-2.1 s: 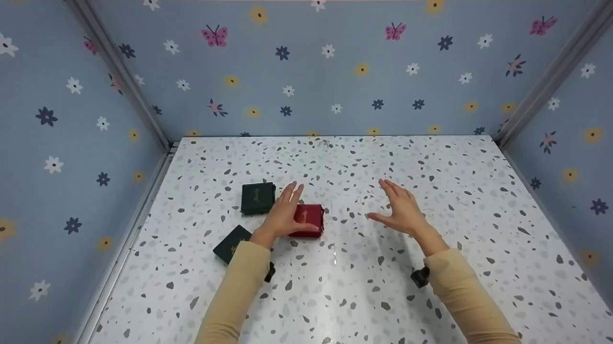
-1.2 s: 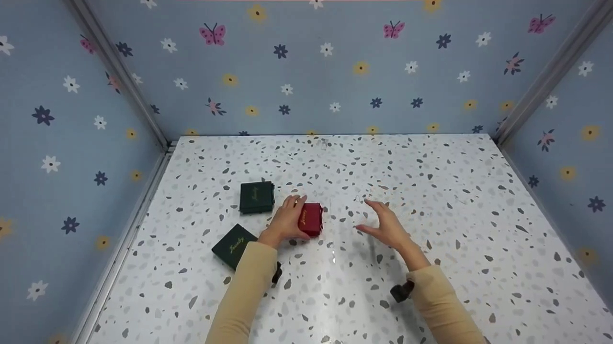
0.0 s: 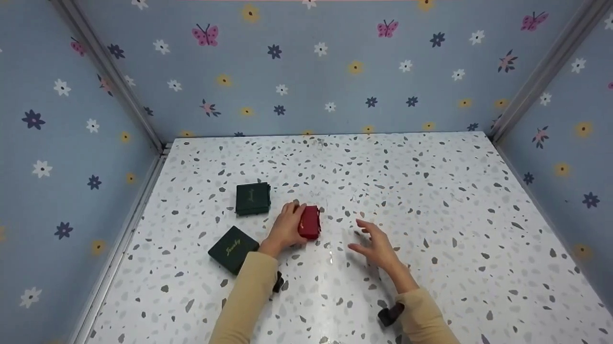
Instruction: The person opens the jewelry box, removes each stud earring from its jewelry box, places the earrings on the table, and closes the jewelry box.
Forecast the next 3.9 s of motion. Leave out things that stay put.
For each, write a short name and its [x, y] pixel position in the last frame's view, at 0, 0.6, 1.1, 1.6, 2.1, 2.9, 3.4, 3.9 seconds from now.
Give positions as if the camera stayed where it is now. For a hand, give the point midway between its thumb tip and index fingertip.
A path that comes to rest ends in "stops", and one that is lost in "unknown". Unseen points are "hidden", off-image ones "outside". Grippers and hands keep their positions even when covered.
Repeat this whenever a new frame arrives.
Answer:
red jewelry box lid with gold lettering: [308, 221] [317, 228] [325, 235] [331, 238] [337, 240] stops
red jewelry box base with black lining: [312, 234] [321, 241] [328, 249] [334, 253] [340, 255] [344, 256] stops
left hand: [300, 217] [308, 224] [316, 231] [321, 234] [327, 236] stops
right hand: [346, 228] [344, 232] [341, 233] [337, 235] stops

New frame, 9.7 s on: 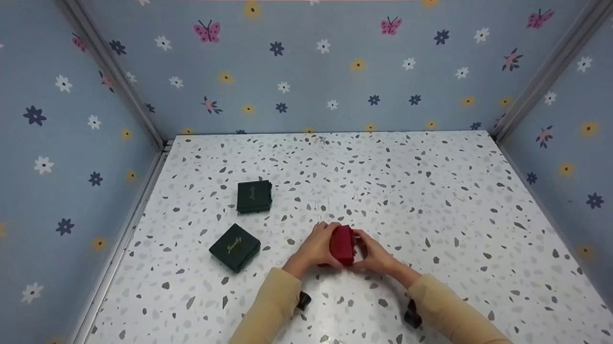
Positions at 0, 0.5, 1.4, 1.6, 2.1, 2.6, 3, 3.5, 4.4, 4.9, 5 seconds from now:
red jewelry box lid with gold lettering: [340, 242] [341, 242] [340, 236] [338, 234] [324, 235] [309, 240] [306, 246] [305, 248] [296, 248] stops
red jewelry box base with black lining: [345, 260] [343, 259] [338, 258] [338, 257] [334, 247] stops
left hand: [335, 242] [335, 242] [333, 235] [330, 231] [313, 233] [297, 239] [294, 245] [294, 248] [297, 243] [303, 236] [305, 233]

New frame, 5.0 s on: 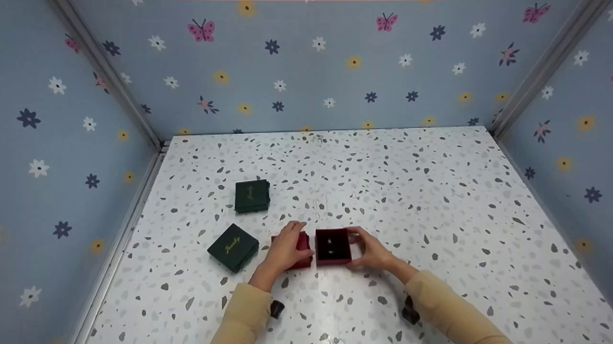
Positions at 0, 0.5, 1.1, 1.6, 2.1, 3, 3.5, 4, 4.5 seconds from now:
left hand: [303, 232] [313, 225] [320, 229] stops

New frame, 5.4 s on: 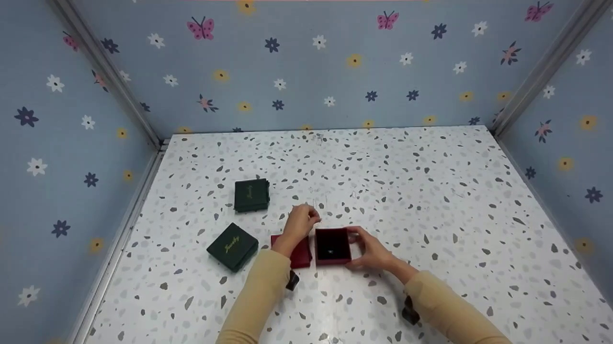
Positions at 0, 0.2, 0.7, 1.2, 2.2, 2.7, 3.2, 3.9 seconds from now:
small stud earring: [320, 222] [320, 218] [314, 206] [310, 202] [307, 206] [308, 206] [308, 206] hidden
left hand: [313, 214] [312, 211] [306, 199] [302, 195] [297, 190] [296, 191] [297, 194] [302, 191]

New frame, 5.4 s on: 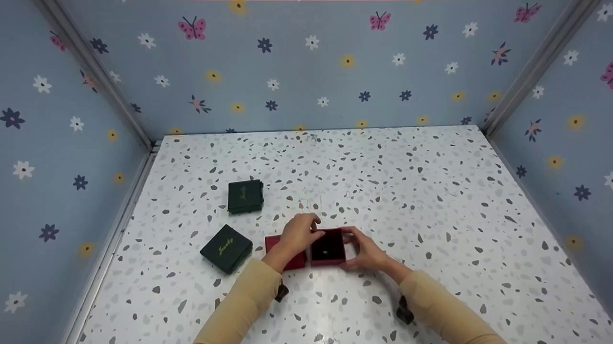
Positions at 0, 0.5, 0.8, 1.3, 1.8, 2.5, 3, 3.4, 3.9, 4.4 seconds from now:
small stud earring: [325, 251] [325, 251] hidden hidden hidden [327, 253] [327, 252] [329, 252] [328, 249] [326, 234]
left hand: [315, 223] [318, 238] [319, 242] [319, 246] [320, 246] [320, 247] [320, 246] [320, 244] [320, 239] [317, 225]

